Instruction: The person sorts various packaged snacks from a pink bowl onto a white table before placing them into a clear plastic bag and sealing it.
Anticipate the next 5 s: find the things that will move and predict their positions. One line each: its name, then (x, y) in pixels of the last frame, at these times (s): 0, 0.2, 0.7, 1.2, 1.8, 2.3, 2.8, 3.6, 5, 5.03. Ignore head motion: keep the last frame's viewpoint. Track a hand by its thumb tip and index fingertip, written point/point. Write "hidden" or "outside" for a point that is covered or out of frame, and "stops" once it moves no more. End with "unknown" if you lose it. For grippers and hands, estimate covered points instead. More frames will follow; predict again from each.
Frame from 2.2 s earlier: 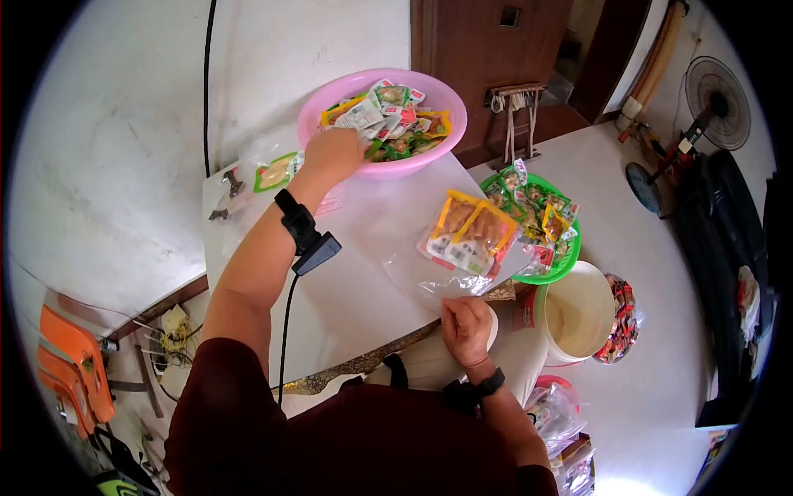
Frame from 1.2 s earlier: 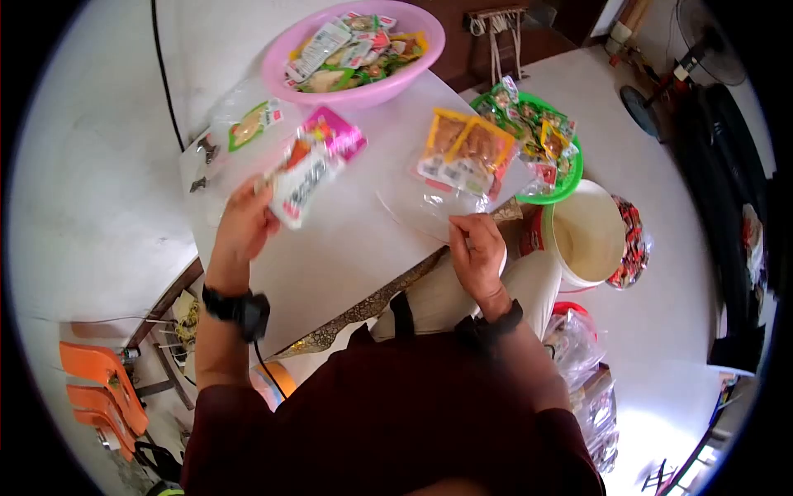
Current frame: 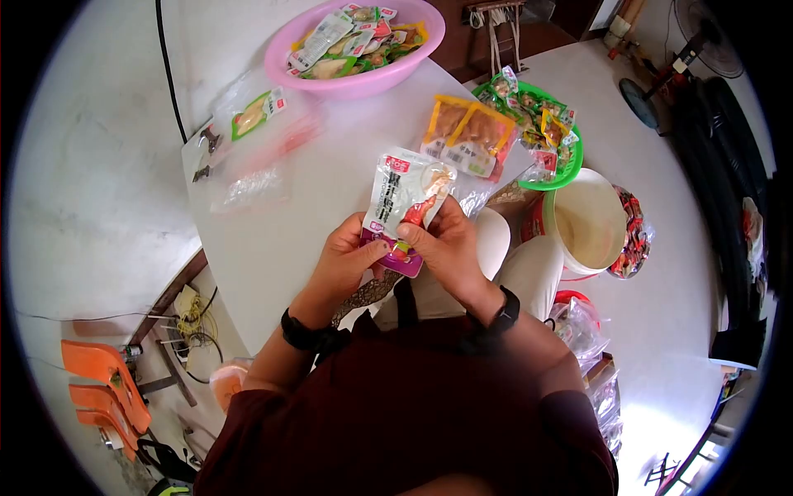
white and magenta snack packet: (404, 211) (368, 214) (389, 249) (454, 165) (472, 125) (460, 134) (466, 135) (411, 158) (398, 181) (400, 182)
clear zip bag with orange snacks: (463, 155) (456, 160) (456, 156) (471, 145) (473, 144) (454, 154) (458, 143) (420, 141) (407, 159) (411, 163)
left hand: (381, 244)/(388, 225) (349, 242)/(354, 224) (362, 269)/(369, 257) (434, 187)/(438, 179) (450, 156)/(448, 133) (375, 215)/(391, 206) (376, 162)/(379, 154) (326, 107)/(320, 105) (380, 95)/(389, 68) (398, 101)/(404, 76)
right hand: (399, 226)/(408, 195) (442, 220)/(460, 193) (453, 215)/(457, 208) (457, 201)/(461, 190) (455, 213)/(457, 202) (462, 244)/(456, 230) (496, 216)/(493, 206) (512, 123)/(529, 118) (471, 110)/(464, 119) (470, 110)/(462, 119)

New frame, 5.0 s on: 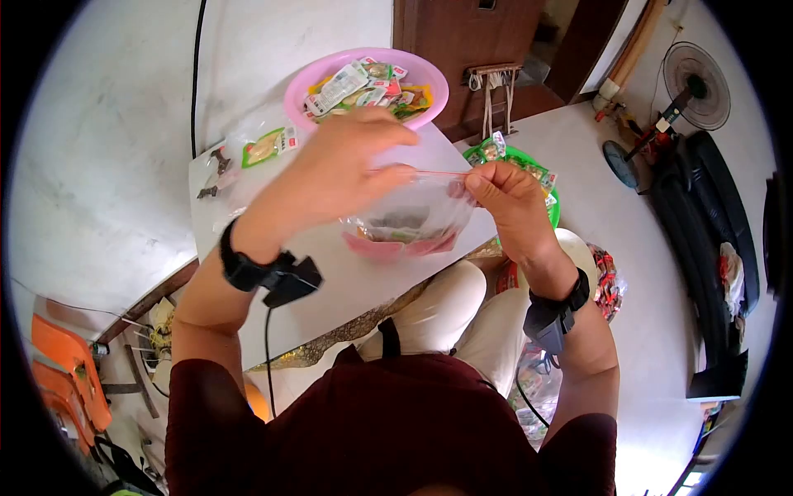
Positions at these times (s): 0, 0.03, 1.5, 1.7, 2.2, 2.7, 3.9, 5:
white and magenta snack packet: (399, 229) (401, 231) (397, 240) (398, 235) (540, 228) hidden hidden hidden
clear zip bag with orange snacks: (409, 212) (412, 216) (409, 229) (406, 224) (551, 197) (555, 268) hidden hidden
left hand: (401, 160)/(411, 140) (414, 166)/(421, 147) (443, 192)/(442, 173) (445, 188)/(436, 180) (387, 196)/(390, 181) (411, 291)/(418, 256) (346, 257)/(346, 232) (270, 237)/(269, 237)
right hand: (467, 178)/(460, 185) (465, 178)/(458, 185) (459, 185)/(459, 188) (463, 185)/(463, 188) (632, 165)/(624, 166) (578, 269)/(577, 273) (531, 236)/(530, 237) (423, 241)/(425, 240)

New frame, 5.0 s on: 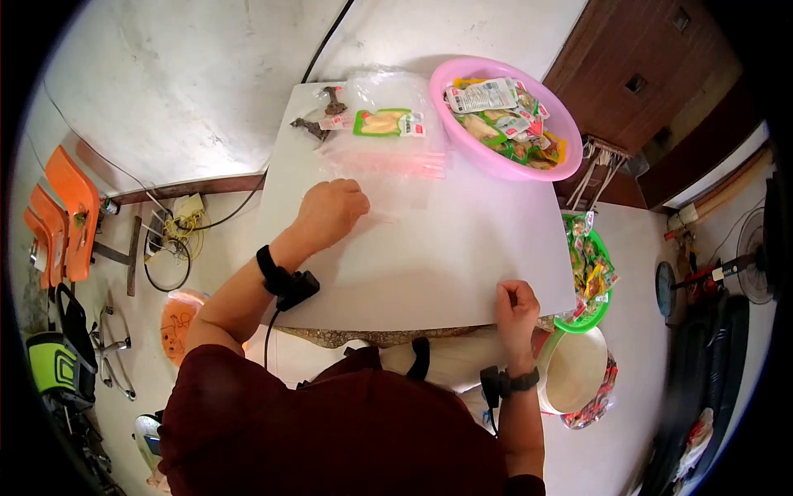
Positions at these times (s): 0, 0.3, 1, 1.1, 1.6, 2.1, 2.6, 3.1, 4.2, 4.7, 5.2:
clear zip bag: (390, 143) (392, 154) (402, 145) (435, 198) (496, 255) (494, 240) (520, 248) stops
white and magenta snack packet: (482, 95) (482, 95) (482, 95) (482, 95) (482, 95) (482, 95) (482, 95) (495, 97) (452, 220) (435, 236) (435, 236)
left hand: (360, 209)/(359, 209) (354, 179)/(350, 180) (411, 198)/(408, 195) (439, 265)/(439, 259) (463, 316)/(464, 313) (447, 305)/(457, 294) (421, 73)/(423, 64) (491, 106)/(503, 78) (430, 224)/(436, 224) (398, 209)/(417, 199) (464, 125)/(482, 118)
right hand: (501, 290)/(503, 290) (502, 289)/(502, 289) (500, 289)/(502, 287) (502, 288)/(508, 281) (498, 293)/(509, 281) (485, 276)/(503, 250) (523, 273)/(548, 257) stops

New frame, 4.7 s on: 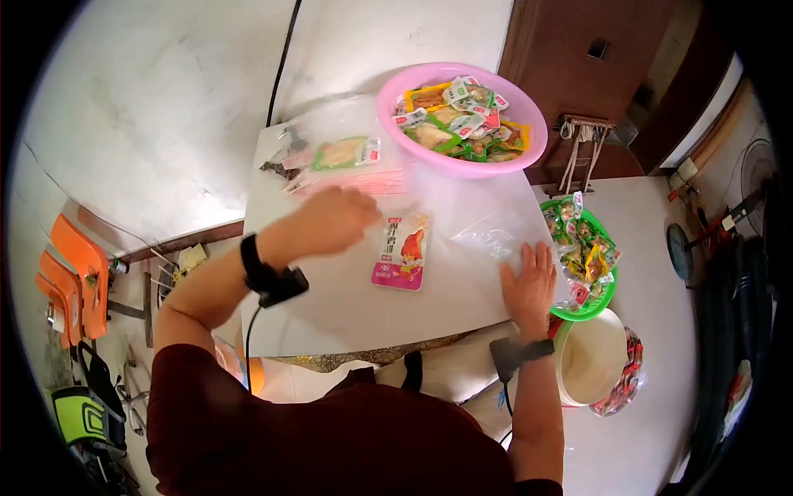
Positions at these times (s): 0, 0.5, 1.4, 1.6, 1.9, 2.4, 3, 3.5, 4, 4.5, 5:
light green bordered snack packet: (436, 135) (438, 135) (397, 212) (366, 227) (375, 228) stops
light green bordered snack packet: hidden hidden hidden hidden hidden hidden hidden (452, 89) (319, 185) (291, 233) (326, 229)
left hand: (356, 232)/(373, 219) (416, 136)/(433, 124) (385, 214)/(389, 191) (359, 235)/(361, 211) (379, 167)/(384, 141) (437, 140)/(449, 121) (429, 124)/(444, 111) (423, 87)/(428, 91) (326, 157)/(331, 163) (291, 230)/(287, 201) (329, 260)/(324, 214)

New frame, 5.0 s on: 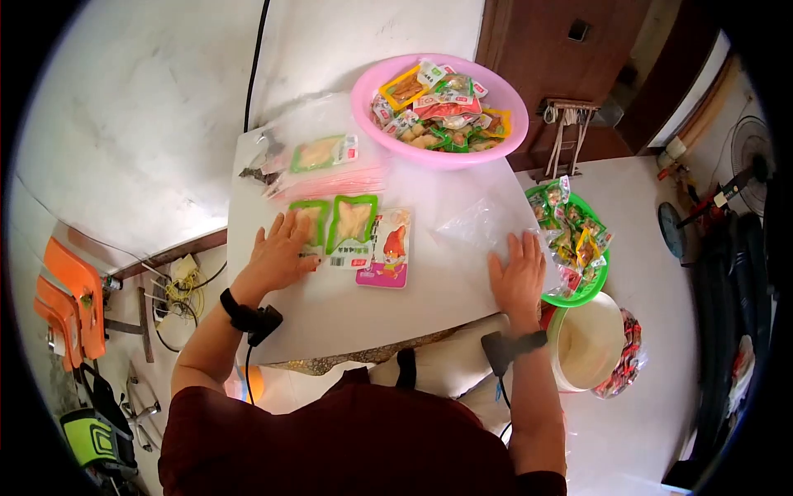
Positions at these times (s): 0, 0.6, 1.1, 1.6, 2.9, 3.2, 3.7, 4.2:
clear zip bag: (483, 233) (483, 233) (483, 233) (483, 233) (483, 233) (483, 233) (480, 256) (478, 249)
dark green snack packet with white label: hidden hidden (399, 118) (394, 226) (395, 220) stops
dark green snack packet with white label: hidden hidden hidden hidden (410, 145) (375, 254) (362, 264) (350, 273)
left hand: (312, 263)/(304, 216) (407, 137)/(424, 105) (379, 126)/(381, 109) (407, 217)/(401, 208) (400, 167)/(412, 143) (351, 250)/(367, 240) (372, 292)/(392, 281) (438, 334)/(444, 317)
right hand: (494, 257)/(515, 236) (492, 258)/(514, 235) (492, 256)/(514, 235) (493, 256)/(514, 236) (491, 258)/(511, 236) (485, 270)/(503, 247) (477, 292)/(472, 277) (492, 250)/(501, 219)

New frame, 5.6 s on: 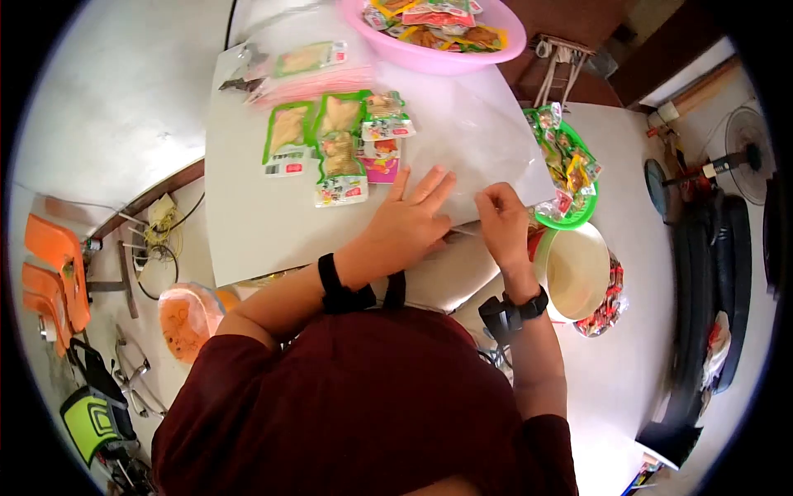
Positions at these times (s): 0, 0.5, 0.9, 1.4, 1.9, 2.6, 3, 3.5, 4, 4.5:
clear zip bag: (483, 167) (474, 170) (476, 161) (471, 154) (471, 153) (472, 169) (472, 162) (467, 169) (475, 166) (480, 156)
light green bordered snack packet: (289, 138) (289, 138) (288, 135) (286, 137) (283, 129) (429, 212) (431, 228) (449, 164) (457, 157) (467, 144)
dark green snack packet with white label: (339, 169) (339, 169) (335, 166) (323, 189) stops
left hand: (439, 242)/(440, 228) (346, 188)/(314, 160) (325, 185)/(307, 174) (292, 179)/(277, 169) (279, 142)/(265, 139) (404, 224)/(415, 215) (405, 236)/(417, 227) (419, 196)/(425, 166) (438, 183)/(437, 182) (445, 168)/(449, 164)
right hand: (478, 196)/(481, 200) (469, 194)/(471, 197) (472, 189)/(474, 193) (468, 194)/(469, 195) (469, 194)/(471, 196) (468, 193)/(469, 190) (473, 187)/(474, 187) (455, 204)/(460, 200) (454, 207)/(460, 204) (467, 205)/(472, 202)

